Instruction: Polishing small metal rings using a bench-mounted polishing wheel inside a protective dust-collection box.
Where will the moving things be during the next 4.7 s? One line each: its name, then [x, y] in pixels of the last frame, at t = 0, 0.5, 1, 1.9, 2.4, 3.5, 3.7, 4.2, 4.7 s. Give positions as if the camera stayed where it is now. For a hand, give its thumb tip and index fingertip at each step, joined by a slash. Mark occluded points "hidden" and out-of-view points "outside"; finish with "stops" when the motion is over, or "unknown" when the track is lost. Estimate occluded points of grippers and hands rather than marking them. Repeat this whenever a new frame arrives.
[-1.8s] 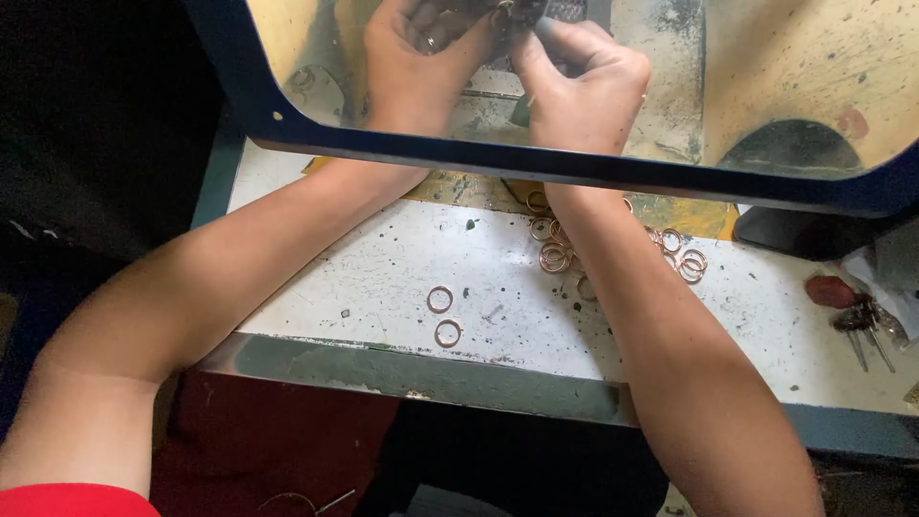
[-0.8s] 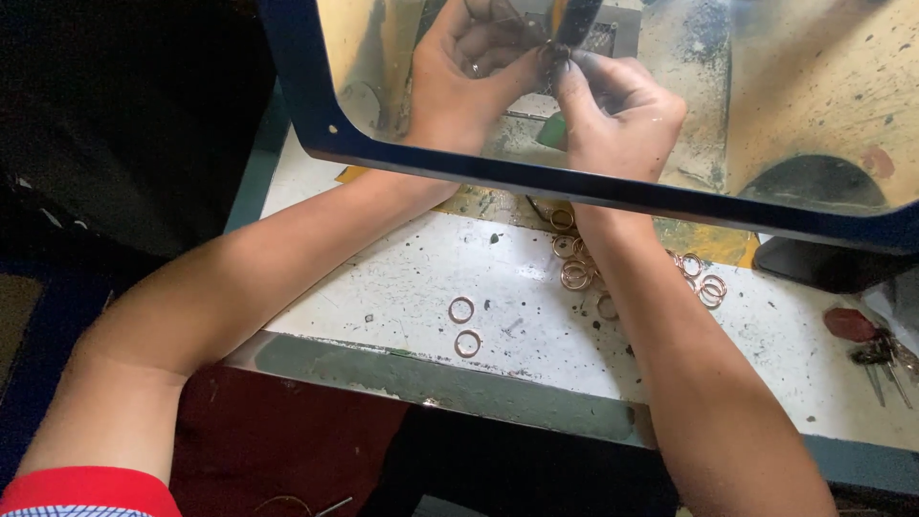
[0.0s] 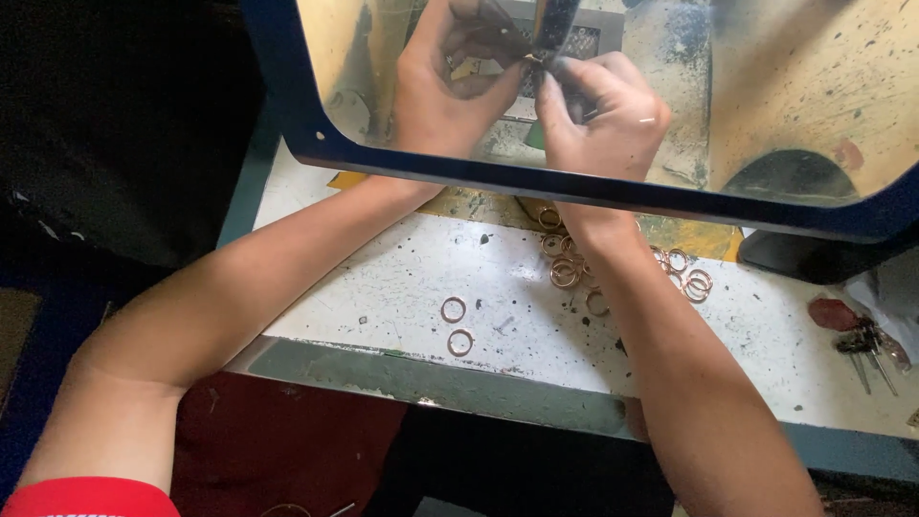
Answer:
left hand: [523, 64]/[506, 30] [537, 57]/[493, 36] [533, 51]/[488, 34] [526, 48]/[495, 33] [526, 58]/[505, 33] [531, 59]/[512, 50] [530, 61]/[511, 52] [530, 60]/[515, 51] [529, 58]/[520, 50]
right hand: [544, 68]/[543, 58] [537, 62]/[539, 65] [530, 57]/[539, 47] [530, 68]/[539, 50] [532, 68]/[533, 57] [524, 72]/[536, 57] [528, 69]/[540, 54] [527, 74]/[537, 58] [534, 63]/[543, 50]

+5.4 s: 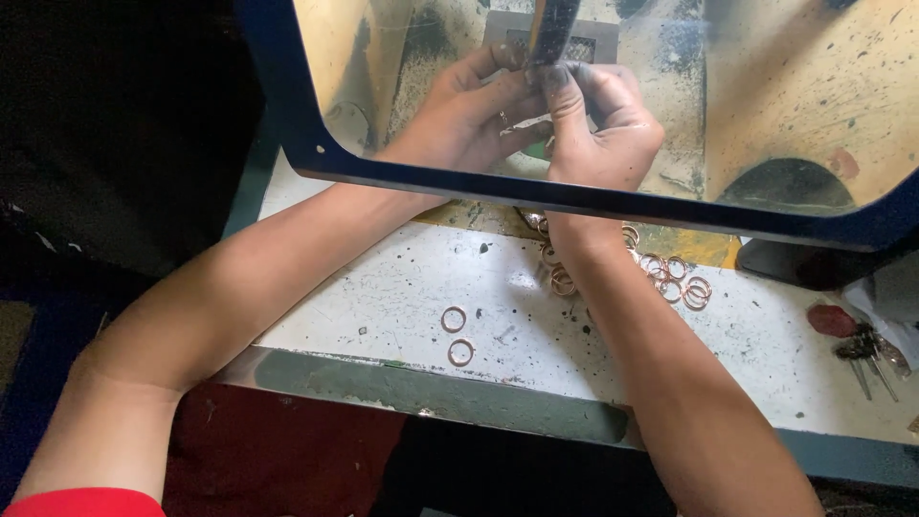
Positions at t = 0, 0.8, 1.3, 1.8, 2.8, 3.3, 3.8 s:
left hand: [536, 74]/[527, 66] [532, 85]/[494, 62] [534, 86]/[502, 71] [542, 75]/[501, 60] [533, 77]/[515, 54] [538, 75]/[494, 53] [528, 72]/[495, 45]
right hand: [553, 65]/[546, 72] [546, 75]/[542, 66] [557, 76]/[556, 64] [544, 72]/[546, 72] [554, 80]/[554, 68] [545, 76]/[540, 77] [531, 66]/[535, 61]

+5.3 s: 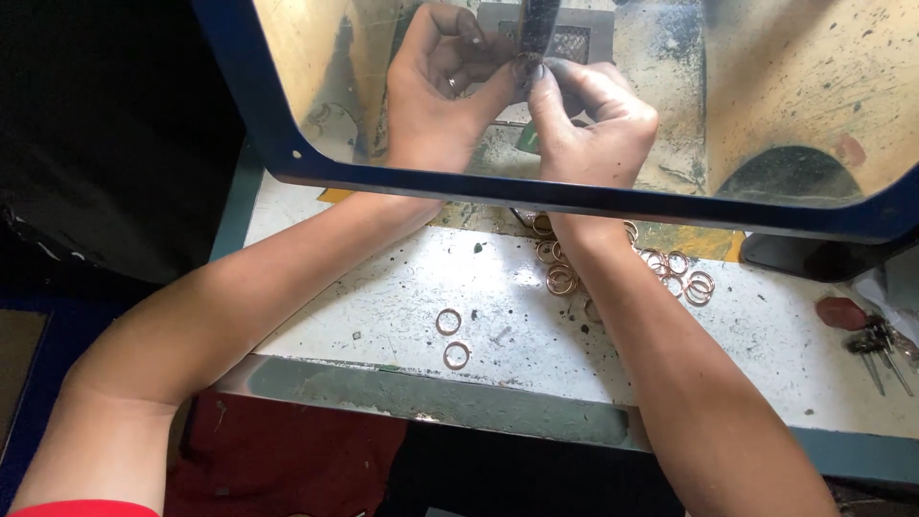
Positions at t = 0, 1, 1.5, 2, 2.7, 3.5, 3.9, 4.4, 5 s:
left hand: [530, 64]/[480, 48] [516, 60]/[481, 52] [516, 66]/[493, 47] [520, 66]/[497, 51] stops
right hand: [535, 63]/[534, 58] [529, 81]/[526, 69] [523, 67]/[529, 58] [523, 71]/[527, 60] [529, 66]/[531, 60] [528, 63]/[528, 60] [529, 66]/[532, 60] stops

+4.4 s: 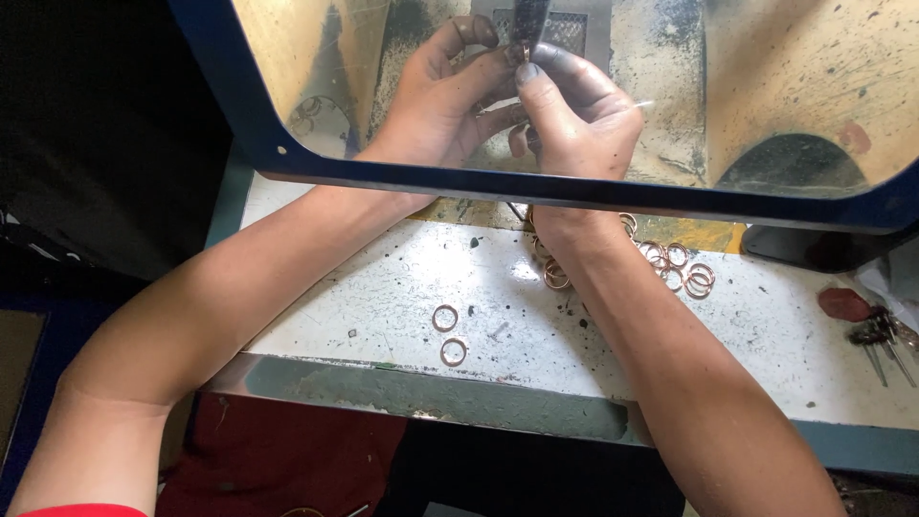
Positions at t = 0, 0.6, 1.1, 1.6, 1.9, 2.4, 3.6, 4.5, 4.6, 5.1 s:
small rose-gold metal ring: [526, 55] [525, 54] [523, 55] [524, 51] [516, 51] [510, 65] [519, 52] stops
left hand: [518, 55]/[495, 47] [516, 54]/[493, 49] [515, 49]/[494, 50] [515, 50]/[496, 48] [509, 44]/[486, 49] [497, 84]/[505, 53] [510, 57]/[478, 29] [507, 53]/[488, 40] [505, 54]/[486, 42] [506, 54]/[483, 46]
right hand: [524, 67]/[528, 54] [522, 64]/[528, 53] [523, 56]/[523, 54] [522, 53]/[525, 51] [512, 59]/[516, 58] [494, 78]/[507, 67] [509, 55]/[520, 51] [504, 66]/[513, 54] [505, 66]/[517, 52] [513, 54]/[516, 56]

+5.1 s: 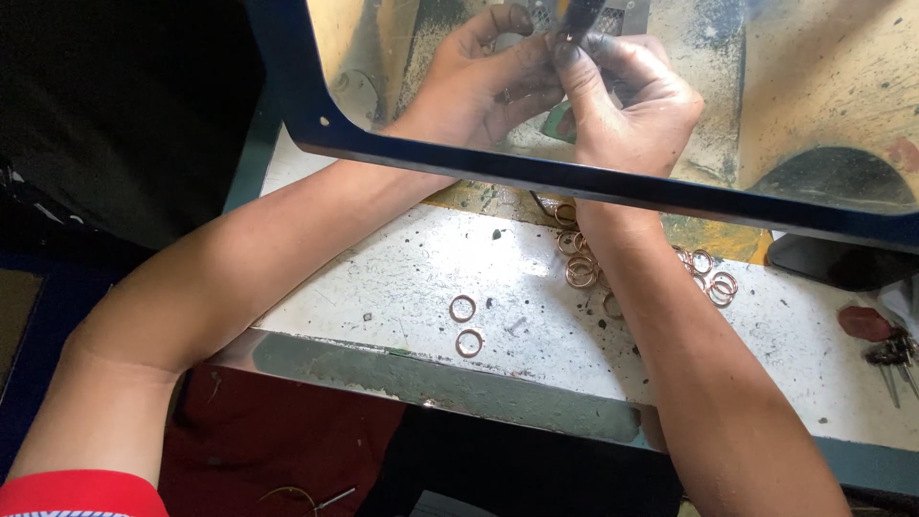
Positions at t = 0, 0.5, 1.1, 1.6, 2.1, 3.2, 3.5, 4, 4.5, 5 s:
left hand: [552, 40]/[527, 31] [553, 41]/[524, 32] [561, 52]/[537, 17] [570, 48]/[535, 10] [558, 38]/outside [555, 32]/[509, 14] [554, 33]/outside [562, 39]/[509, 8] [545, 48]/outside [555, 35]/outside
right hand: [562, 40]/[563, 42] [561, 36]/[561, 48] [592, 37]/[589, 27] [581, 44]/[569, 51] [559, 34]/[560, 37] [559, 28]/[555, 32] [555, 41]/[568, 27] [562, 34]/[561, 36] [574, 49]/[571, 46] [559, 28]/[553, 51]

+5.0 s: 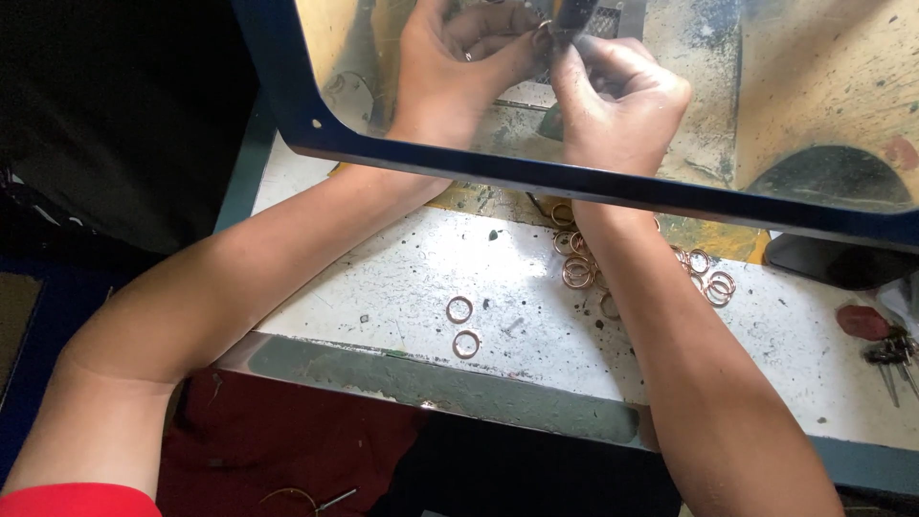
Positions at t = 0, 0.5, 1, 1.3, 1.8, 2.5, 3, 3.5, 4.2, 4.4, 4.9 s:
small rose-gold metal ring: [546, 33] [557, 39] [544, 28] [561, 41] [559, 39] [565, 37] [553, 67] [563, 43] [550, 48] [563, 40] [550, 47]
left hand: [548, 36]/outside [549, 45]/outside [545, 32]/outside [544, 45]/[513, 15] [549, 40]/[530, 23] [554, 46]/[543, 30] [551, 54]/[549, 43] [536, 44]/[540, 20] [538, 48]/[530, 48] [544, 39]/[541, 32] [534, 48]/[525, 51]
right hand: [552, 29]/[547, 52] [572, 54]/[570, 48] [553, 31]/[553, 34] [552, 52]/[557, 45] [550, 50]/[557, 29] [552, 45]/[559, 29] [540, 67]/[549, 63] [553, 52]/[559, 31] [557, 60]/[556, 46] [570, 46]/[560, 36] [569, 52]/[556, 46]

